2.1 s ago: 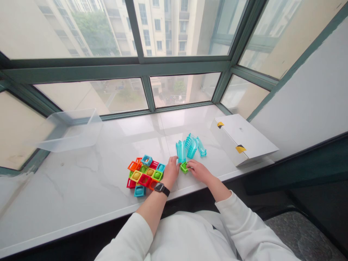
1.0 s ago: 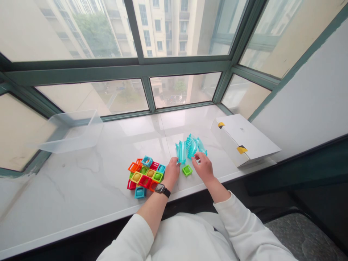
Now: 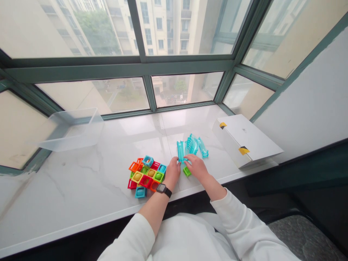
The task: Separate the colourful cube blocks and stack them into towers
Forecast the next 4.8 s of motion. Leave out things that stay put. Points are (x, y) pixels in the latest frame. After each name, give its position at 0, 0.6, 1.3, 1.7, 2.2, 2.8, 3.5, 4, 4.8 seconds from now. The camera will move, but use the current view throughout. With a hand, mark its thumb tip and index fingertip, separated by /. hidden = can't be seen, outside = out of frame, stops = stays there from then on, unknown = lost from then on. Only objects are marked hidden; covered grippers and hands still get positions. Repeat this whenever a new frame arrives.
left hand: (179, 163)/(179, 159) (179, 162)/(180, 159) (179, 162)/(180, 159) (180, 163)/(180, 160) (182, 163)/(181, 153) (180, 152)/(173, 145) (178, 152)/(171, 145) stops
right hand: (186, 161)/(183, 158) (187, 160)/(184, 157) (187, 159)/(183, 157) (187, 160)/(183, 158) (187, 161)/(182, 155) (193, 150)/(191, 147) (188, 152)/(186, 147) (192, 151)/(191, 145) (200, 147)/(199, 147)

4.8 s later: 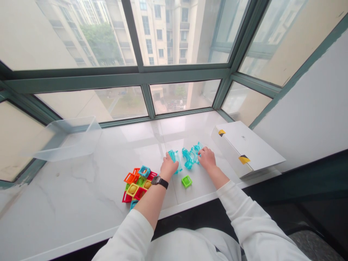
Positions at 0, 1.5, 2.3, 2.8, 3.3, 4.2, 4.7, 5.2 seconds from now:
left hand: (176, 162)/(167, 153) (173, 161)/(166, 153) (172, 161)/(165, 153) (173, 161)/(166, 152) (174, 160)/(166, 150) (171, 159)/(164, 152) (167, 157)/(165, 157) unknown
right hand: (200, 155)/(198, 155) (193, 162)/(192, 162) (194, 161)/(191, 161) (191, 164)/(192, 155) (195, 164)/(195, 155) (177, 169)/(176, 166) (179, 166)/(178, 165) (182, 166)/(180, 165)

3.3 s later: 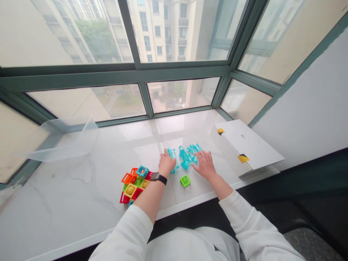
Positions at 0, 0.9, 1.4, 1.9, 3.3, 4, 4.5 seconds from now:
left hand: (173, 159)/(165, 150) (170, 158)/(162, 151) (166, 157)/(164, 156) unknown
right hand: (194, 164)/(194, 155) (176, 168)/(175, 166) (178, 166)/(177, 165) (180, 165)/(179, 164) (181, 162)/(181, 156) (182, 164)/(181, 157) (187, 163)/(186, 157)

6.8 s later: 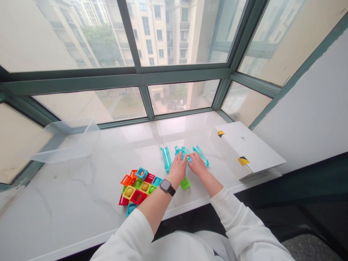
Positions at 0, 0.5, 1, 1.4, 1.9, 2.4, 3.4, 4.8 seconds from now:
red cube block: (138, 197) (138, 197) (138, 197) (138, 197) (138, 197) (138, 197) (138, 197) (173, 184)
left hand: (182, 168)/(187, 155) (184, 180)/(186, 172) (198, 213)/(190, 208) (205, 232)/(199, 229) (218, 260)/(222, 259) (166, 212)/(167, 215) (131, 203)/(132, 194) (131, 208)/(133, 193)
right hand: (189, 161)/(188, 156) (189, 161)/(188, 154) (169, 157)/(167, 150) (152, 160)/(150, 154) (171, 145)/(170, 142) (184, 170)/(181, 166) (163, 190)/(160, 183) (178, 182)/(173, 178)

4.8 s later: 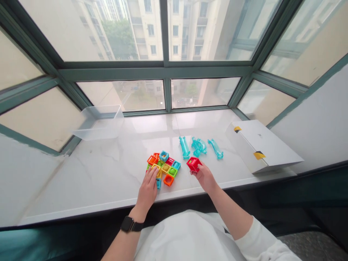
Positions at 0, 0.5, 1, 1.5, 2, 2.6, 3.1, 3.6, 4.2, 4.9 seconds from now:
red cube block: (194, 165) (223, 164) (215, 165) (207, 162) stops
orange cube block: (169, 180) (169, 180) (169, 180) (169, 180) (169, 180) (169, 180) (169, 180) (172, 180) (181, 184) (203, 167)
right hand: (198, 164)/(192, 161) (226, 165)/(224, 164) (210, 167)/(214, 166) (204, 165)/(208, 156) (220, 161)/(217, 160) (218, 157)/(216, 157) (213, 161)/(209, 158) (174, 190)/(168, 184) (185, 188)/(183, 186) (203, 170)/(199, 168)

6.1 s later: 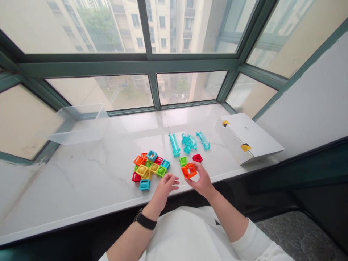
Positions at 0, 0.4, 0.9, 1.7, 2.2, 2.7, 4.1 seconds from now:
orange cube block: (189, 171) (219, 152) (210, 155) (210, 155) (210, 155) hidden (209, 156)
left hand: (176, 176)/(175, 179) (174, 178)/(173, 180) (174, 179)/(174, 181) (174, 179)/(174, 181) (174, 179)/(174, 181) (174, 180)/(174, 181) (143, 176)/(140, 171)
right hand: (187, 177)/(191, 164) (214, 155)/(221, 148) (208, 159)/(211, 152) (208, 159)/(212, 151) (208, 160)/(215, 149) (199, 160)/(196, 155) (158, 182)/(151, 170)

